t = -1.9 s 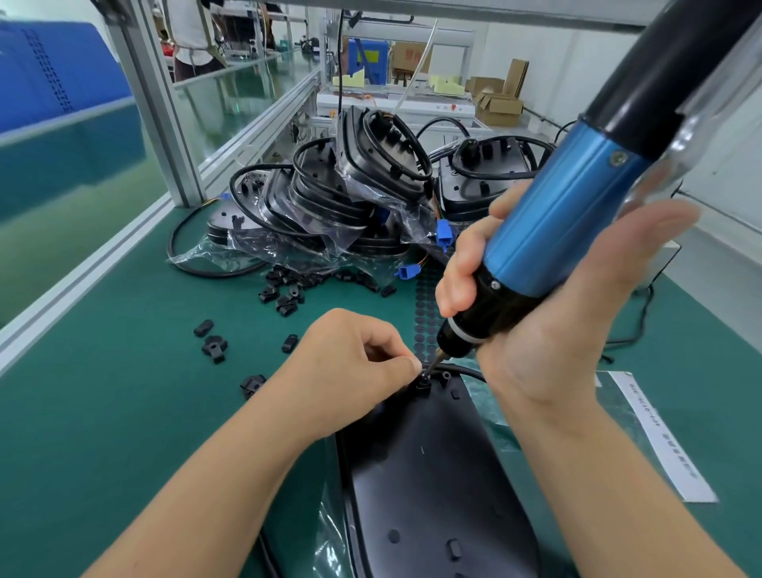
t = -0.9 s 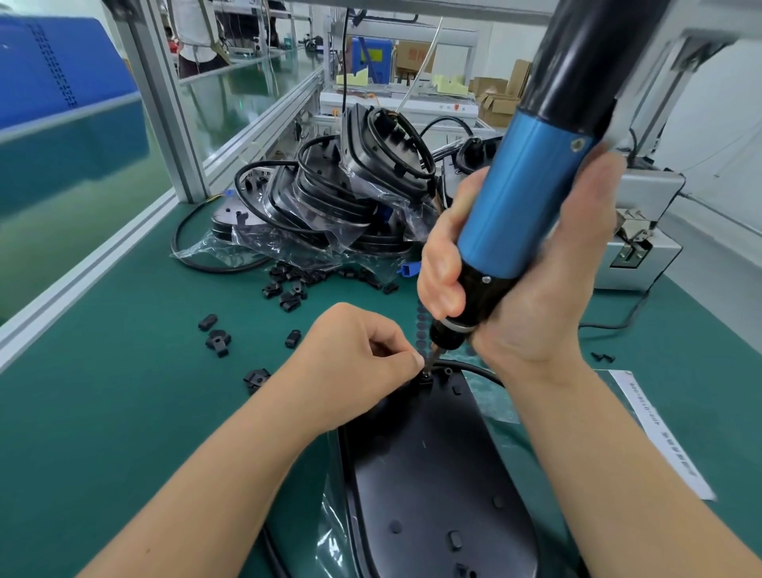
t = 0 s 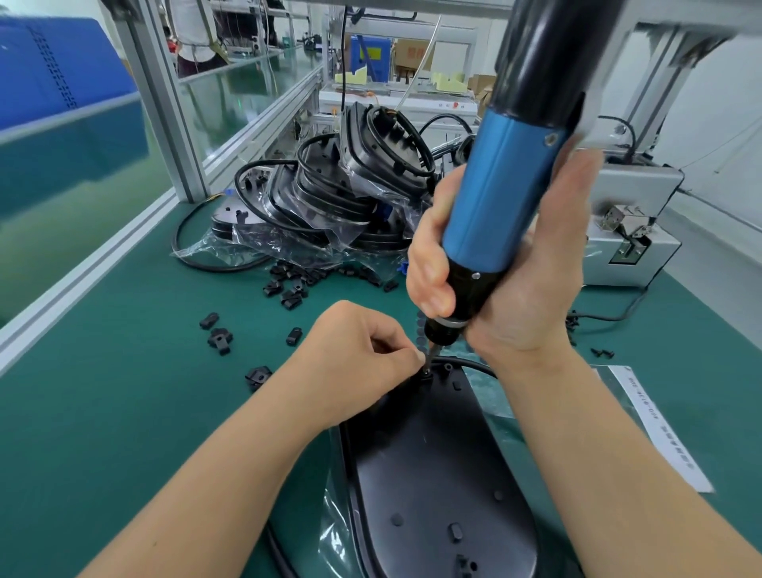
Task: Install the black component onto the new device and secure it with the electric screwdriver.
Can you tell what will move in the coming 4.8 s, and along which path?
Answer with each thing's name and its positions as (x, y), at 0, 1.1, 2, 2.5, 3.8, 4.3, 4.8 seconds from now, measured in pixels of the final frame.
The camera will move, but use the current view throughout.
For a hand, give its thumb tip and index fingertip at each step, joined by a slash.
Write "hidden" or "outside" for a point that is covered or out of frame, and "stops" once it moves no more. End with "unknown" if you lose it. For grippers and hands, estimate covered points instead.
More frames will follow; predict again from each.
blue and black electric screwdriver: (508, 185) (660, 295) (656, 289) stops
black oval device with cable: (433, 470) (433, 470) (433, 470) (433, 470) (433, 470) (414, 490) (414, 489)
clear sheet of black dot stickers: hidden (479, 324) (474, 307) (472, 307) (446, 320) stops
left hand: (418, 351)/(415, 363) (464, 370)/(462, 320) (469, 321)/(465, 307) (468, 323)/(463, 305) (427, 289)/(417, 253) (365, 323)/(382, 311) (369, 333)/(383, 322)
right hand: (558, 155)/(421, 219) (687, 281)/(717, 284) (487, 325)/(478, 316) (487, 323)/(496, 319) (455, 350)/(457, 367) (378, 418)/(381, 438) (382, 414)/(387, 440)

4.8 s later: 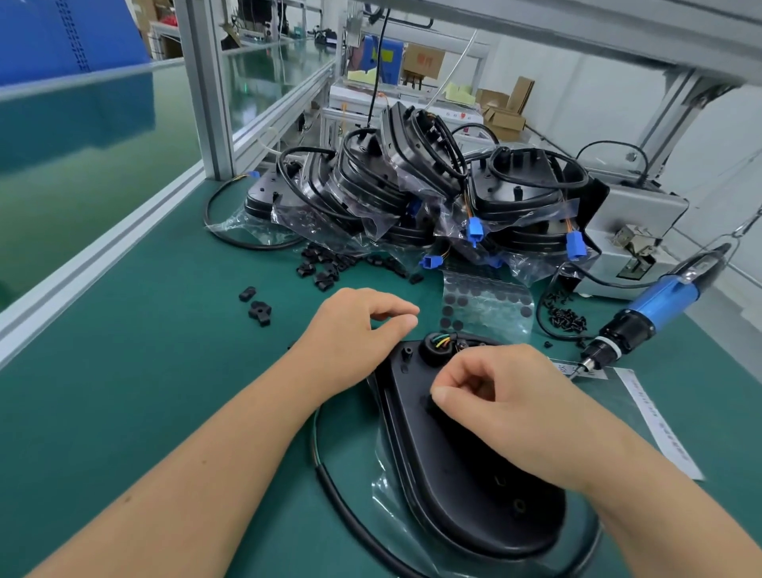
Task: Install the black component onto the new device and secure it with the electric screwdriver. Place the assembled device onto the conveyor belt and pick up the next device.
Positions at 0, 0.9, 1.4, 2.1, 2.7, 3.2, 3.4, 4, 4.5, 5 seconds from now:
black oval device with cable: (464, 450) (464, 447) (467, 451) (500, 463) (478, 433) (281, 381) outside outside outside outside
left hand: (412, 314)/(423, 307) (412, 317)/(421, 305) (331, 412)/(321, 377) (469, 238)/(445, 253) (410, 362)/(395, 310) (239, 328)/(248, 330) outside outside outside (224, 195)/(238, 212)
right hand: (433, 385)/(438, 408) (417, 390)/(439, 386) (424, 385)/(454, 385) (442, 306)/(457, 320) (504, 355)/(484, 322) (338, 323)/(350, 250) (130, 333)/(144, 256) (82, 355)/(42, 333) (99, 347)/(60, 341) (380, 277)/(362, 272)

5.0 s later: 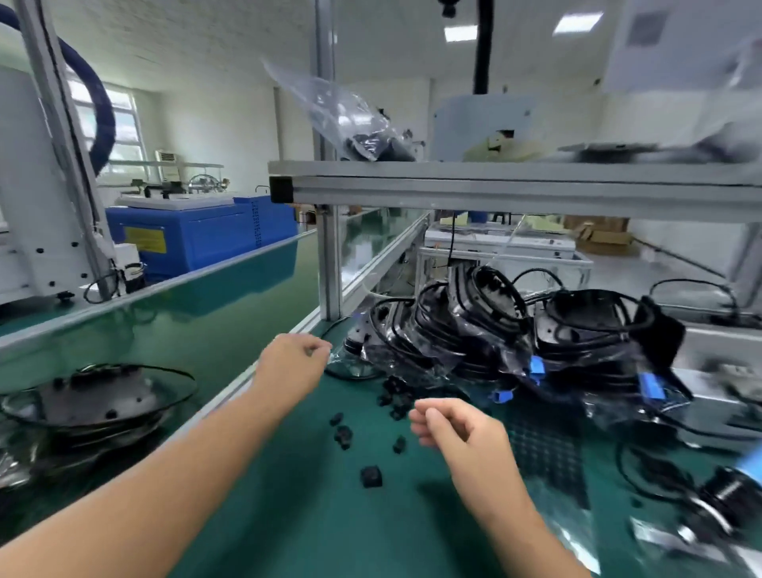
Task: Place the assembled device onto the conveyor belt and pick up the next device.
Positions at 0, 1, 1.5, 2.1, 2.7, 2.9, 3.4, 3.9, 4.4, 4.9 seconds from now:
black oval device with cable: (489, 303) (489, 289) (478, 530) outside stops
small black plastic clip: (371, 477) (371, 477) (371, 477) (371, 477) (402, 445) (410, 436) (408, 441) (397, 443) (406, 438) (421, 442)
left hand: (322, 346)/(330, 358) (477, 277)/(455, 296) (445, 503)/(441, 525) (421, 496)/(386, 539) (401, 447)/(403, 442) (409, 451)/(407, 436) (394, 444)/(398, 435) (385, 447)/(392, 438) (392, 443)/(402, 431) (415, 444)/(427, 431)
right hand: (431, 415)/(413, 410) (546, 404)/(532, 394) (600, 494)/(540, 440) (520, 541)/(557, 494) (421, 446)/(410, 417) (395, 445)/(397, 425) (420, 442)/(413, 429) (428, 438)/(419, 427) (405, 449)/(399, 431) (501, 458)/(499, 463)

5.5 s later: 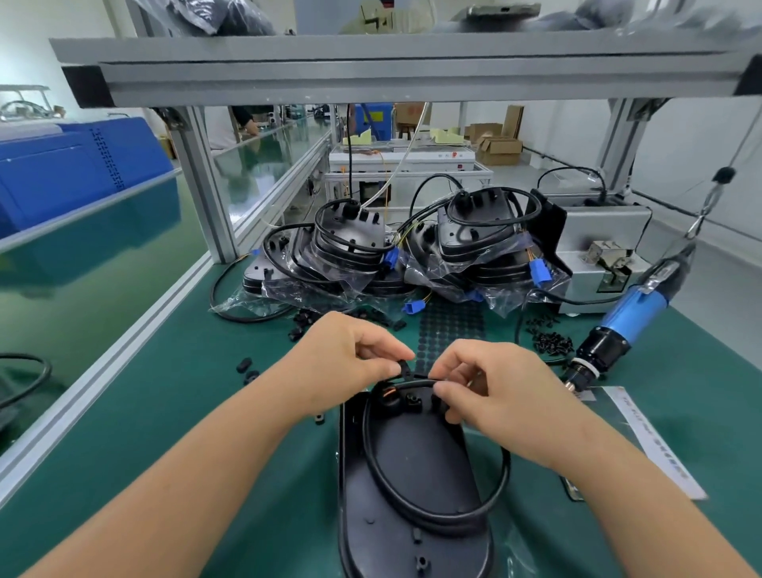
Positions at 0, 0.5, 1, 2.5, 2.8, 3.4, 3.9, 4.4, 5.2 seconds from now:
blue and black electric screwdriver: (633, 313) (633, 313) (633, 313) (633, 309) (637, 310) (688, 256) (622, 247) (619, 239) (555, 230)
small black plastic clip: (404, 368) (411, 382) (416, 385) hidden hidden hidden hidden (411, 399) (411, 392)
tiny black screw: hidden hidden hidden hidden hidden (470, 323) (412, 328) (420, 337) (427, 371)
left hand: (397, 368)/(418, 358) (403, 377)/(425, 366) (407, 377)/(422, 373) (543, 362)/(541, 357) (540, 365)/(537, 361) (462, 317)/(476, 309) (414, 335)/(428, 321) (401, 343)/(416, 324) (410, 377)/(408, 386)
right hand: (438, 387)/(435, 390) (436, 387)/(434, 391) (434, 383)/(428, 377) (623, 317)/(614, 330) (617, 309)/(595, 324) (689, 233)/(638, 237) (614, 220)/(566, 223) (596, 216)/(558, 218) (532, 234)/(511, 233)

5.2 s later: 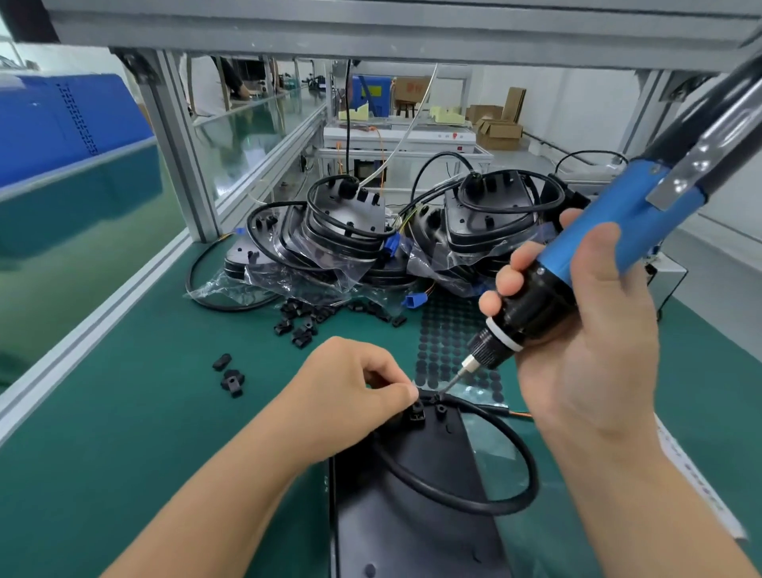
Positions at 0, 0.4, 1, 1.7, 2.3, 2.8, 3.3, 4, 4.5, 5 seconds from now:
blue and black electric screwdriver: (619, 224) (572, 229) (529, 244) (496, 239) (505, 234) (695, 280) (685, 328) (675, 331) stops
small black plastic clip: (417, 410) (418, 414) (416, 414) (416, 415) (418, 415) (402, 418) stops
tiny black screw: (442, 393) (420, 408) (412, 411) hidden hidden hidden hidden hidden hidden hidden
left hand: (414, 389)/(412, 400) (416, 400)/(418, 399) (422, 397)/(419, 399) (423, 396)/(417, 400) (421, 396)/(418, 399) (416, 400)/(393, 415) (415, 378)/(431, 342) (441, 337)/(446, 327) (440, 325)/(435, 332) (445, 327)/(423, 344)
right hand: (591, 228)/(557, 225) (531, 239)/(517, 243) (550, 251)/(467, 239) (512, 213)/(435, 246) (560, 228)/(436, 248) outside/(661, 275) (693, 321)/(684, 374) (448, 316)/(442, 307) (452, 323)/(452, 324) (459, 332)/(461, 337)

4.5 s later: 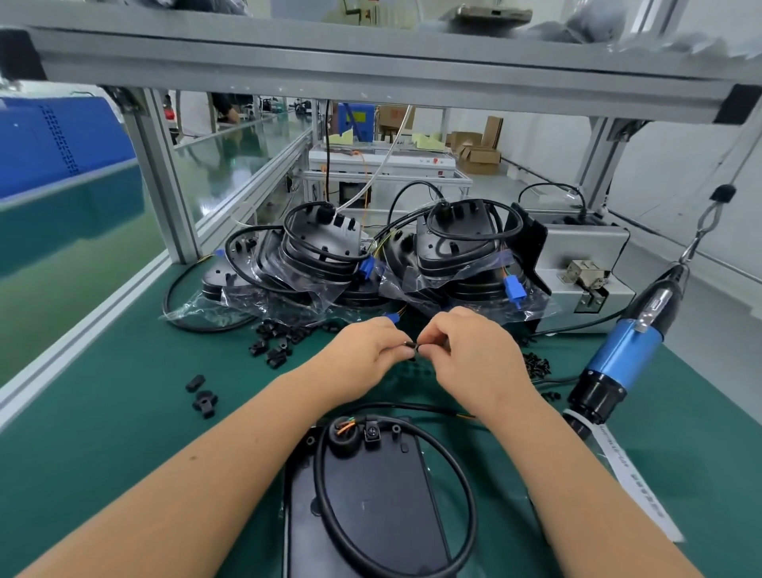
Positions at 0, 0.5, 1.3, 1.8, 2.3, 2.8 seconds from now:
black oval device with cable: (367, 508) (367, 508) (360, 562) (362, 558) (358, 564) (358, 564)
clear sheet of black dot stickers: (413, 364) (418, 365) (428, 376) stops
left hand: (409, 345)/(405, 352) (413, 347)/(393, 364) (250, 506)/(306, 500) (281, 520)/(325, 483) (277, 528)/(322, 470) (279, 526)/(323, 468)
right hand: (419, 343)/(419, 344) (425, 352)/(426, 356) (322, 485)/(327, 506) (348, 461)/(347, 489) (312, 486)/(313, 507) (312, 489)/(319, 501)

